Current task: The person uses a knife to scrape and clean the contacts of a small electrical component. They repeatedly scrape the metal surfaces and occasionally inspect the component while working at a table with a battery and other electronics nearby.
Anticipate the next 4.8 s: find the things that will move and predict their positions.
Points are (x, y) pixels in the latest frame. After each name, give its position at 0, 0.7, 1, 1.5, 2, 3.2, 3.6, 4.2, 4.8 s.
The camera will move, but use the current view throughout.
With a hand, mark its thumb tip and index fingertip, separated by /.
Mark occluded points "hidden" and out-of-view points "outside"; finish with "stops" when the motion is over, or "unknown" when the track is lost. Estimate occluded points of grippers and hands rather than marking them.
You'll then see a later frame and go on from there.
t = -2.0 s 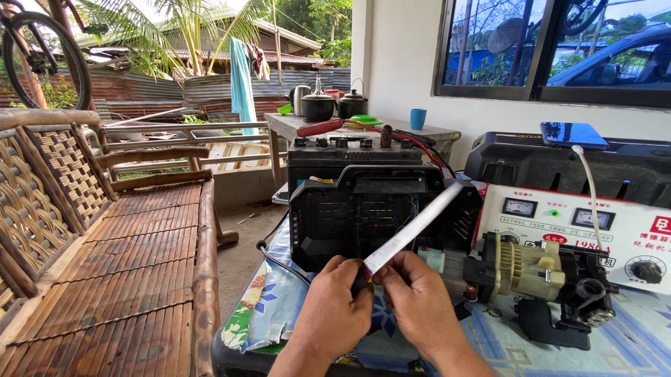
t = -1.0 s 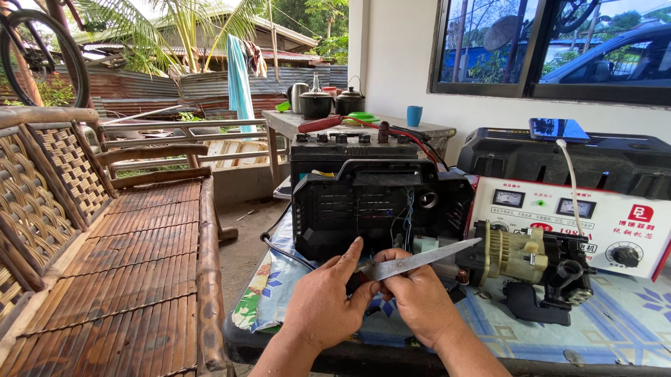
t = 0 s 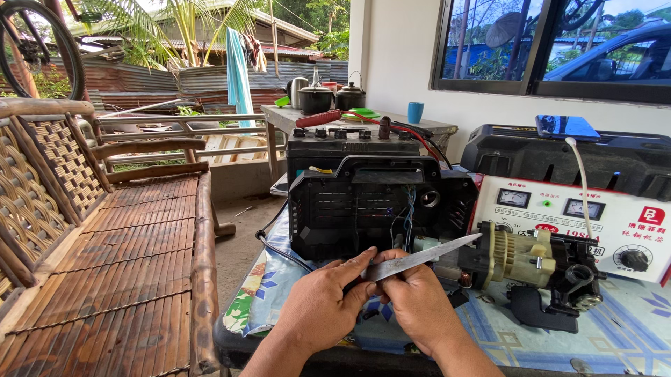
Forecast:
long steel knife with dark handle: (402, 264) (399, 262) (394, 258) (394, 256) (384, 233) (379, 238) (338, 208) (361, 223) (370, 230)
black power cord with small wire terminals: hidden (376, 285) (371, 282) (372, 280) (366, 271) (360, 273) (360, 274) (354, 276) (363, 272)
left hand: (375, 287)/(375, 247) (370, 288)/(369, 253) (366, 283)/(365, 251) (367, 282)/(362, 251) (362, 257)/(357, 233) (354, 274)/(353, 268) (336, 257)/(336, 258) (348, 267)/(349, 271) (357, 271)/(351, 271)
right hand: (380, 278)/(368, 271) (373, 270)/(368, 277) (373, 264)/(369, 277) (380, 266)/(370, 268) (381, 274)/(369, 276) (366, 277)/(355, 284) (371, 279)/(357, 285) (357, 280)/(354, 280) (359, 280)/(359, 265)

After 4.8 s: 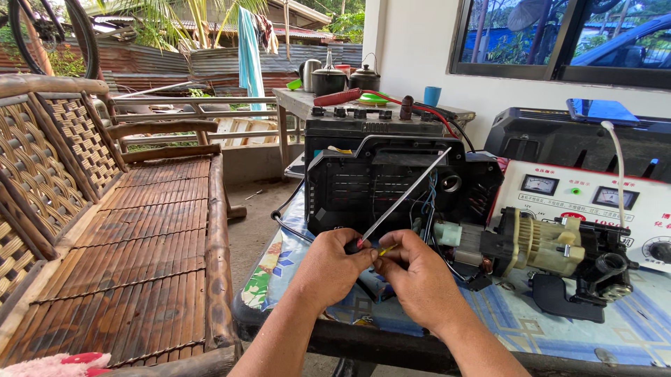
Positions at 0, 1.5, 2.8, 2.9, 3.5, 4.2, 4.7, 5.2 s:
long steel knife with dark handle: (389, 212) (398, 215) (415, 194) (406, 194) (386, 189) (399, 191) (339, 188) (359, 190)
black power cord with small wire terminals: (381, 253) (378, 253) (410, 238) (408, 242) (400, 249) (399, 244) (395, 262) (386, 248)
left hand: (375, 252)/(369, 252) (372, 259)/(372, 256) (408, 240)/(404, 248) (406, 240)/(405, 248) (388, 243)/(389, 247) (390, 243)/(395, 257) (373, 236)/(374, 239) (381, 248)/(381, 248)
right hand: (377, 261)/(377, 246) (385, 249)/(374, 256) (416, 241)/(406, 244) (415, 241)/(405, 247) (415, 243)/(404, 249) (403, 247)/(393, 258) (423, 233)/(410, 247) (388, 254)/(384, 255)

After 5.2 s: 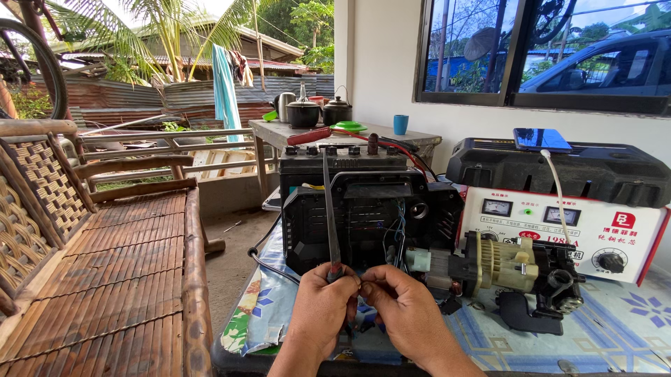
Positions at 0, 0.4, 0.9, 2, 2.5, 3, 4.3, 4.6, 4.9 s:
long steel knife with dark handle: (331, 225) (340, 225) (336, 224) (343, 226) (339, 224) (346, 225) (348, 226) (353, 223) (357, 226)
left hand: (355, 281)/(355, 282) (363, 280)/(366, 280) (360, 276)/(360, 282) (365, 281)/(365, 284) (363, 275)/(366, 283) (362, 279)/(367, 287) (364, 280)/(369, 282) (361, 276)/(366, 285) (357, 276)/(360, 288)
right hand: (362, 287)/(359, 288) (370, 282)/(361, 288) (370, 284)/(360, 289) (377, 283)/(364, 292) (369, 290)/(363, 275) (375, 289)/(366, 288) (374, 287)/(365, 292) (372, 288)/(364, 291) (376, 292)/(367, 300)

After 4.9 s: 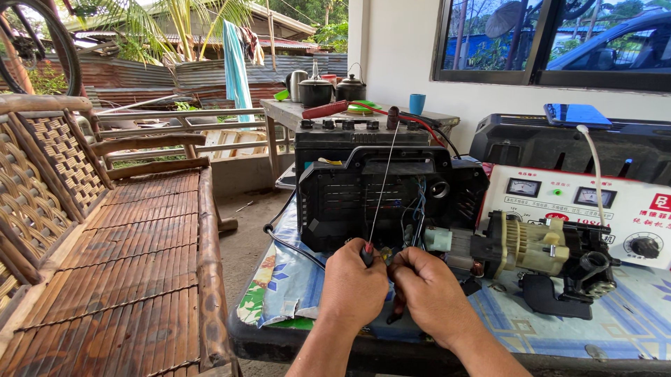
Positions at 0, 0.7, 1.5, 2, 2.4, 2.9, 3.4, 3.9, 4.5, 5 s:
long steel knife with dark handle: (379, 202) (353, 205) (353, 200) (351, 198) (362, 200) (367, 199) (353, 199) (356, 200) (371, 199) (368, 198)
left hand: (378, 253)/(380, 265) (363, 247)/(361, 248) (381, 254)/(382, 257) (380, 252)/(383, 249) (384, 254)/(386, 260) (387, 261)/(386, 258) (381, 266)/(382, 255) (387, 258)/(387, 255) (394, 261)/(394, 259) (393, 261)/(391, 259)
right hand: (395, 270)/(387, 278) (397, 276)/(390, 287) (387, 264)/(381, 265) (389, 270)/(385, 266) (393, 269)/(385, 261) (395, 268)/(386, 264) (386, 271)/(385, 273) (403, 263)/(386, 262) (403, 258)/(390, 269) (404, 259)/(392, 272)

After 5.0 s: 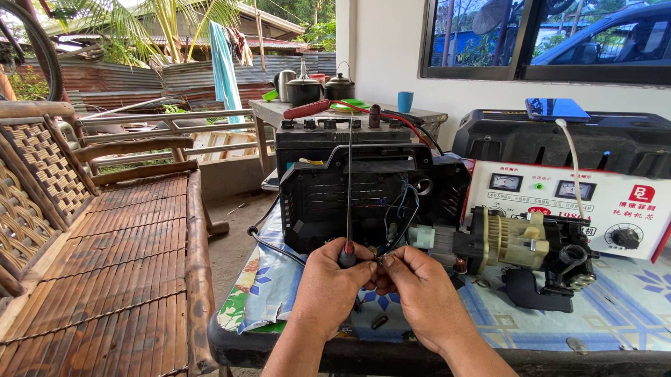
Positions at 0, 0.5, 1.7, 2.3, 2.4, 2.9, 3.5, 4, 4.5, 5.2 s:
long steel knife with dark handle: (349, 199) (358, 202) (357, 200) (342, 197) (344, 200) (356, 201) (352, 198) (350, 198) (340, 198) (334, 202)

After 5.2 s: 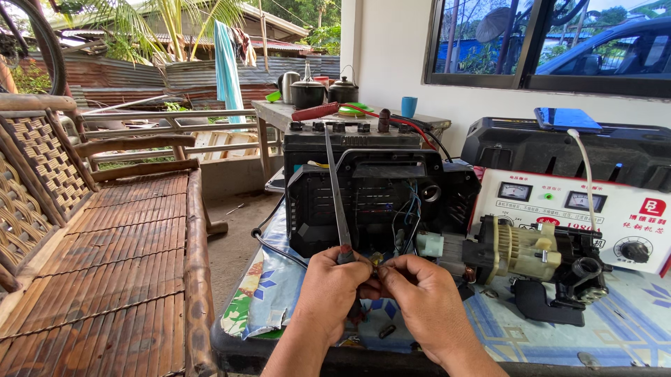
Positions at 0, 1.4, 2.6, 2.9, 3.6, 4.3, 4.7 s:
long steel knife with dark handle: (339, 204) (326, 204) (347, 209) (350, 206) (355, 205) (363, 209) (342, 204)
right hand: (384, 268)/(376, 277) (372, 264)/(366, 265) (380, 269)/(370, 269) (380, 258)/(372, 267) (375, 259)/(374, 286) (382, 270)/(378, 290) (378, 266)/(371, 276)

